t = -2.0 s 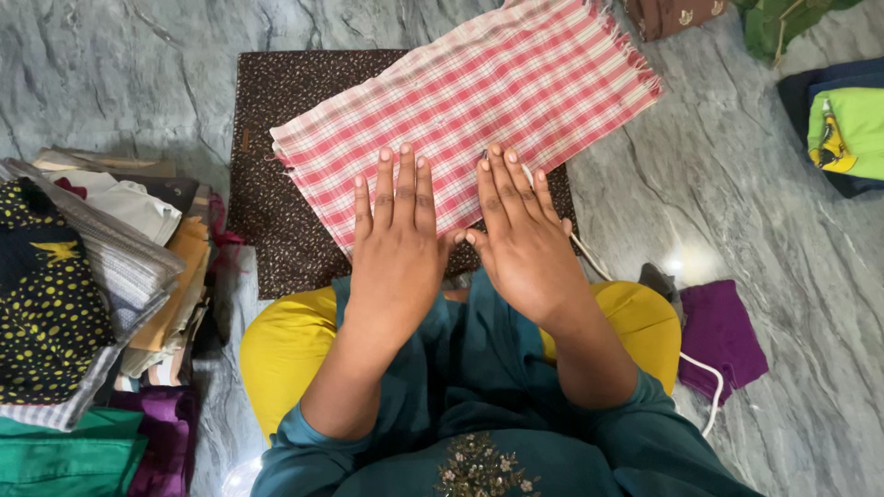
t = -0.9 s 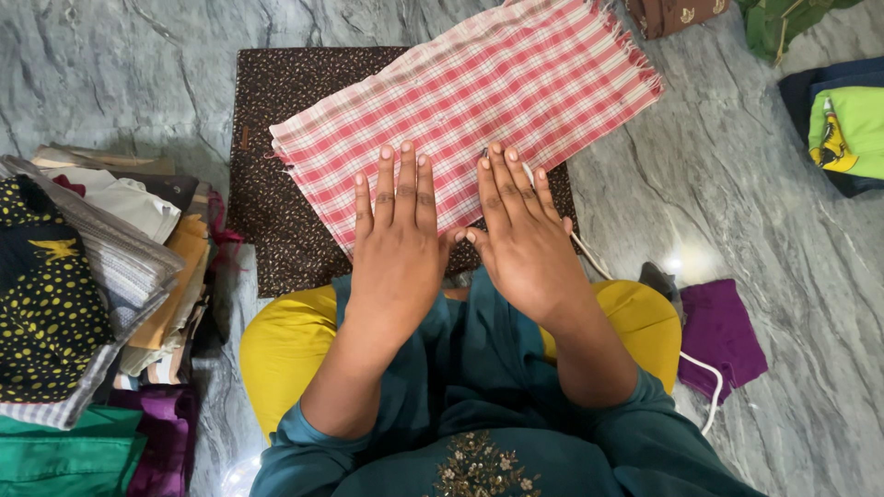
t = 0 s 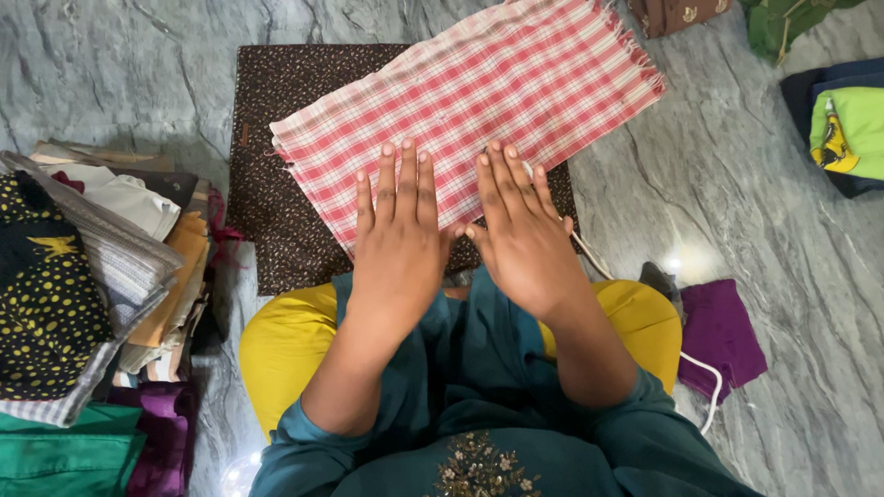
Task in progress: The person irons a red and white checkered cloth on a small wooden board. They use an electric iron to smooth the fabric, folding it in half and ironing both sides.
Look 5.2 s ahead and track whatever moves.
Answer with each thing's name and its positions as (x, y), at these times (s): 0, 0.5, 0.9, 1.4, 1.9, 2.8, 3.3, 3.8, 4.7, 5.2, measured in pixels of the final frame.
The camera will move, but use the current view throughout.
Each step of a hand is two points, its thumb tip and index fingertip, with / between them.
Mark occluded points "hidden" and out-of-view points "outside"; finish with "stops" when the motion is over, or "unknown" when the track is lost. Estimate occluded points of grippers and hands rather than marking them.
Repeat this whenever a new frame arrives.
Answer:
electric iron with black handle: hidden (499, 194) (457, 201) (432, 144) (430, 194) (426, 212) (426, 215) (425, 215) (437, 210) (419, 122)
left hand: (458, 227)/(418, 157) (435, 212)/(399, 168) (452, 272)/(435, 244) (454, 297)/(437, 263) (282, 383)/(263, 369) outside outside unknown
right hand: (466, 227)/(486, 157) (499, 188)/(513, 161) (460, 190)/(470, 164) (433, 124)/(445, 110) (430, 179)/(442, 158) (427, 199)/(439, 174) (427, 201)/(439, 176) (426, 201)/(436, 175) (435, 188)/(457, 194) (419, 96)/(438, 105)

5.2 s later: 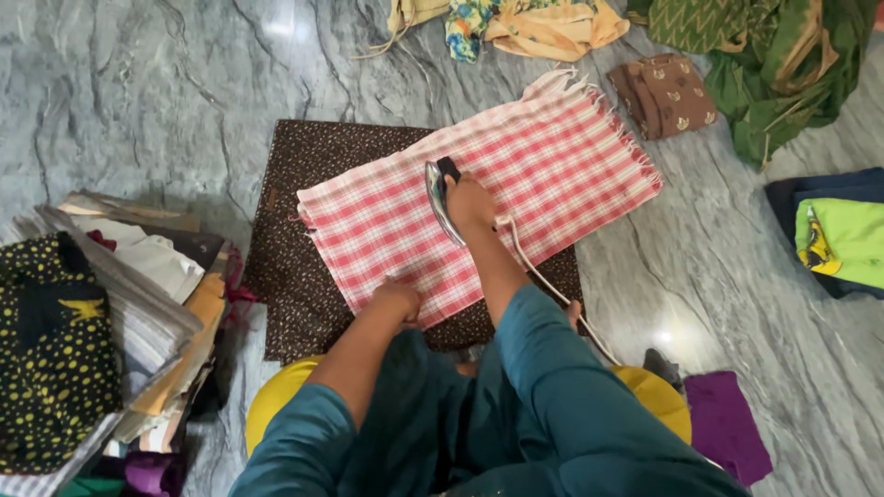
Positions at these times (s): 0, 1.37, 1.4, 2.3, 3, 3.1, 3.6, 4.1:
electric iron with black handle: (446, 199) (447, 198) (445, 201) (485, 247) (483, 186) (469, 193) (415, 277) (406, 263)
left hand: (413, 316)/(416, 304) (424, 323)/(413, 309) (425, 322)/(414, 307) (400, 296)/(386, 276) (402, 295)/(388, 282) (402, 295)/(389, 280) (397, 287)/(392, 267) (392, 300)/(390, 280)
right hand: (449, 177)/(464, 185) (447, 175)/(461, 184) (444, 179)/(457, 187) (485, 224)/(499, 237) (483, 162)/(497, 171) (466, 171)/(479, 181) (410, 263)/(430, 259) (400, 247)/(419, 246)

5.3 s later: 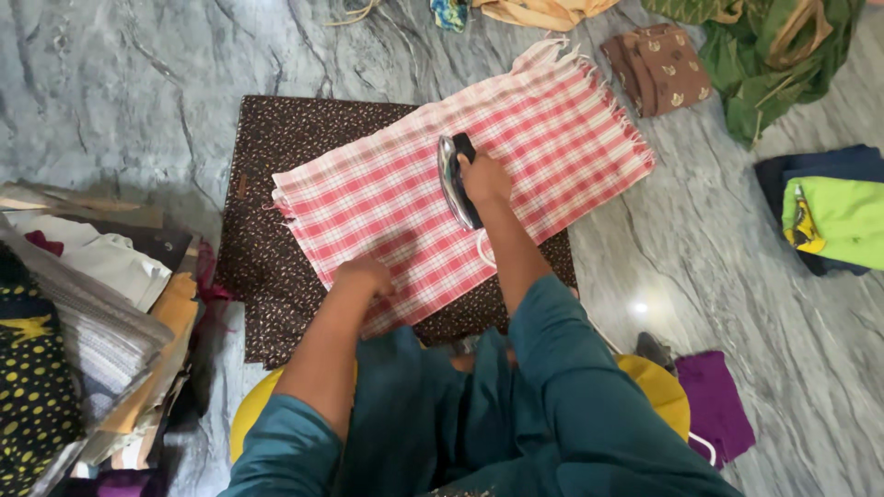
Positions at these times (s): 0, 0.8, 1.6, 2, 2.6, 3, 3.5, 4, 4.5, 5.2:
electric iron with black handle: (460, 179) (414, 295) (375, 234) (370, 200) (377, 289) (352, 273) (321, 209) (325, 275) (361, 311) (432, 255)
left hand: (394, 295)/(381, 285) (400, 317)/(388, 303) (375, 304)/(357, 287) (379, 301)/(358, 281) (354, 293)/(344, 277) (361, 311)/(352, 295) (362, 294)/(347, 277) (285, 242)/(274, 244) (302, 266)/(300, 259) (283, 215)/(261, 213)
right hand: (459, 155)/(478, 161) (407, 285)/(429, 267) (372, 217)/(392, 212) (364, 184)/(386, 176) (360, 279)/(383, 268) (343, 252)/(367, 251) (305, 184)/(322, 175) (309, 254)/(334, 253) (361, 307)/(384, 291) (426, 232)/(448, 237)

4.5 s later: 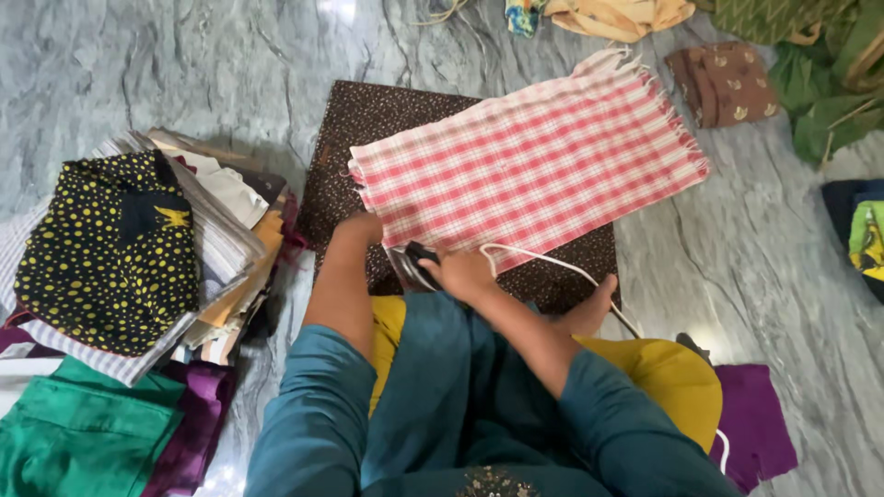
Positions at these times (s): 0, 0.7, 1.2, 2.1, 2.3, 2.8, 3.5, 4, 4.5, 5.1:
electric iron with black handle: (421, 268) (490, 233) (432, 175) (414, 260) (474, 243) (501, 235) (486, 176) (486, 170) (471, 228) (459, 194)
left hand: (374, 230)/(372, 226) (366, 183)/(348, 180) (369, 195)/(366, 197) (354, 182)/(342, 182) (362, 175)/(342, 161) (471, 266)/(468, 234) (455, 305)/(448, 292) (452, 307)/(449, 294) (454, 298)/(448, 277) (447, 283)/(439, 265)
right hand: (423, 262)/(443, 256) (489, 210)/(506, 221) (433, 150)/(448, 162) (413, 248)/(432, 256) (470, 221)/(486, 237) (506, 211)/(521, 225) (489, 146)/(505, 160) (487, 139)/(503, 150) (469, 214)/(489, 212) (453, 190)/(470, 176)

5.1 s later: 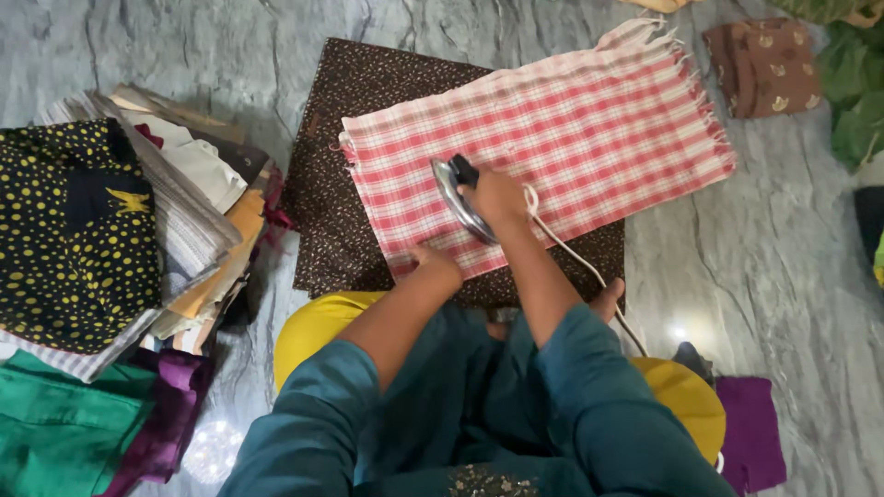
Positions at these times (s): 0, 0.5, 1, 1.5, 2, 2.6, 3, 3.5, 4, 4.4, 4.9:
electric iron with black handle: (464, 196) (450, 146) (454, 180) (475, 245) (581, 203) (561, 198) (491, 228) (526, 156) (535, 160) (504, 216) (457, 207)
left hand: (447, 285)/(439, 264) (443, 297)/(441, 283) (451, 297)/(444, 286) (450, 296)/(437, 288) (454, 287)/(436, 283) (459, 272)/(452, 252) (446, 272)/(446, 254) (450, 274)/(446, 262) (450, 280)/(453, 268) (447, 280)/(444, 269) (452, 292)/(447, 257)
right hand: (458, 191)/(477, 176) (444, 137)/(466, 129) (450, 168)/(474, 164) (474, 239)/(499, 237) (578, 189)/(606, 190) (557, 190)/(580, 189) (491, 232)/(505, 210) (520, 149)/(542, 140) (528, 157)/(551, 140) (500, 219)/(516, 196) (453, 211)/(467, 187)

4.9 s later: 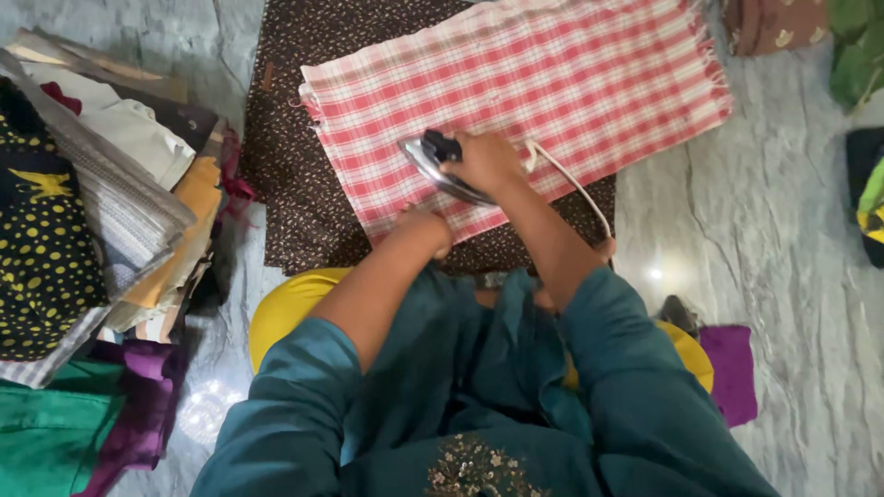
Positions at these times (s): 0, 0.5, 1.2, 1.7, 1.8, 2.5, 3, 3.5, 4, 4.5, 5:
electric iron with black handle: (446, 167) (422, 100) (445, 187) (444, 211) (440, 198) (386, 150) (355, 118) (354, 143) (370, 196) (443, 201) (541, 175)
left hand: (444, 259)/(436, 220) (439, 266)/(431, 238) (419, 235)/(409, 218) (347, 162)/(344, 159) (344, 163)/(341, 161) (322, 159)/(322, 154) (312, 149)/(312, 120) (313, 138)/(309, 103) (312, 140)/(315, 104) (336, 158)/(317, 104) (336, 163)/(317, 105)
right hand: (443, 172)/(457, 143) (414, 98)/(436, 79) (442, 189)/(460, 170) (443, 217)/(460, 192) (436, 206)/(451, 180) (383, 149)/(385, 115) (349, 119)/(366, 95) (353, 145)/(369, 121) (378, 199)/(387, 183) (444, 209)/(462, 188) (534, 175)/(553, 162)

